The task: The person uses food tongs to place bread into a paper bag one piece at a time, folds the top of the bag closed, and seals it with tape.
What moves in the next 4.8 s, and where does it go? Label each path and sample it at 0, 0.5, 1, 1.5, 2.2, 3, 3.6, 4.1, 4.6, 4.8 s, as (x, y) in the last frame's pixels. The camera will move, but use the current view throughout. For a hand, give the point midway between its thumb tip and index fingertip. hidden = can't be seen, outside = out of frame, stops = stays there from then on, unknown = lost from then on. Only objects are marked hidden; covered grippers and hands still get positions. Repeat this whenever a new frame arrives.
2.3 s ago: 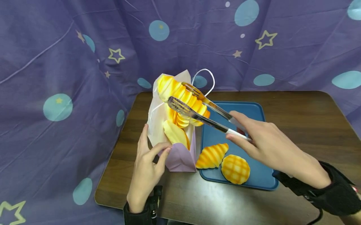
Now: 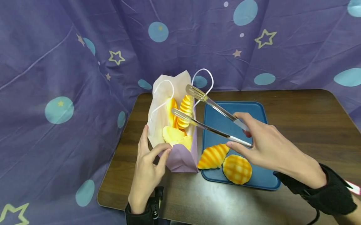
metal food tongs: (216, 121) (247, 126) (259, 159) (266, 169) (266, 171) (265, 170) (272, 152) (270, 126) (251, 100) (239, 95)
round crosshatched bun: (237, 169) (237, 169) (237, 169) (237, 169) (237, 169) (236, 166) (239, 146) (229, 120) (208, 97) (196, 92)
right hand: (233, 131) (266, 137) (278, 165) (284, 177) (282, 181) (282, 180) (295, 162) (296, 133) (276, 111) (261, 105)

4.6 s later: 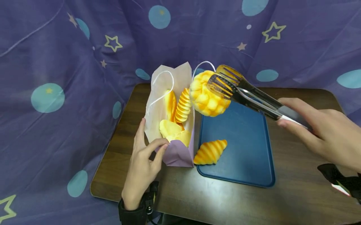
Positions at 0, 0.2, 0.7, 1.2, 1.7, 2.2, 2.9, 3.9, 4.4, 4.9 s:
metal food tongs: (255, 99) (243, 93) (211, 100) (205, 109) (205, 115) (222, 103) (254, 133) (242, 143) (241, 144) (248, 149)
round crosshatched bun: (210, 94) (197, 88) (174, 100) (173, 110) (175, 118) (182, 121) stops
right hand: (282, 113) (265, 105) (234, 108) (229, 116) (226, 123) (244, 113) (275, 139) (256, 144) (255, 144) (261, 150)

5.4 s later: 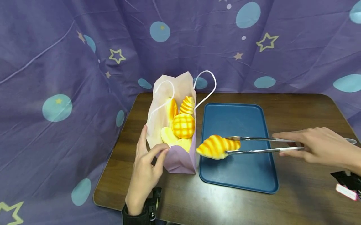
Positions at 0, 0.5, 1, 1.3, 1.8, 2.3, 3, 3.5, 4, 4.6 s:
metal food tongs: (265, 145) (269, 135) (252, 104) (241, 99) (223, 107) (219, 111) (220, 112) (250, 95) (247, 123) (242, 132)
striped croissant: (217, 148) (204, 138) (189, 101) (182, 100) (174, 112) (172, 116) (181, 129) stops
right hand: (281, 147) (292, 136) (279, 108) (268, 96) (245, 100) (240, 105) (240, 108) (269, 111) (260, 136) (255, 147)

